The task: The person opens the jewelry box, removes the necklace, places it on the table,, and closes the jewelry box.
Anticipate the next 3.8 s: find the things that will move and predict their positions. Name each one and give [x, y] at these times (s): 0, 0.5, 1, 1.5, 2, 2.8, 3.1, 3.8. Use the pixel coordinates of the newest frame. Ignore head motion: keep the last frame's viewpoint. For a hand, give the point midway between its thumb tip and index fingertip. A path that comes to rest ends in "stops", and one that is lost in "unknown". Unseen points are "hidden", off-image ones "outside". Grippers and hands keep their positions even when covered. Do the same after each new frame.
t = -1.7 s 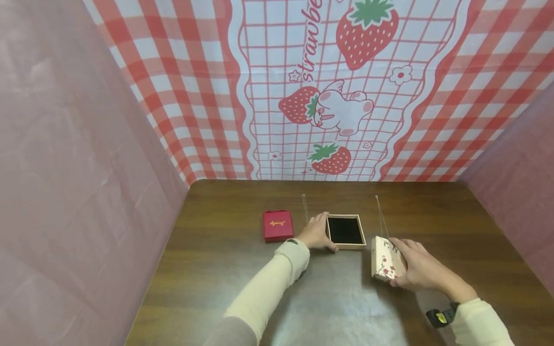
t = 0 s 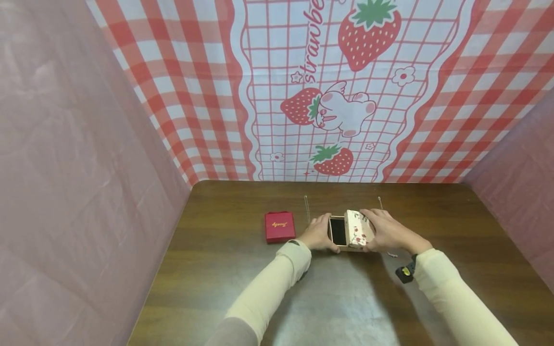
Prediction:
cream floral jewelry box lid: [359, 230] [350, 228] [345, 228] [345, 228] [345, 230] [349, 232] stops
right hand: [365, 228] [358, 227] [353, 227] [352, 227] [351, 230] [358, 230] stops

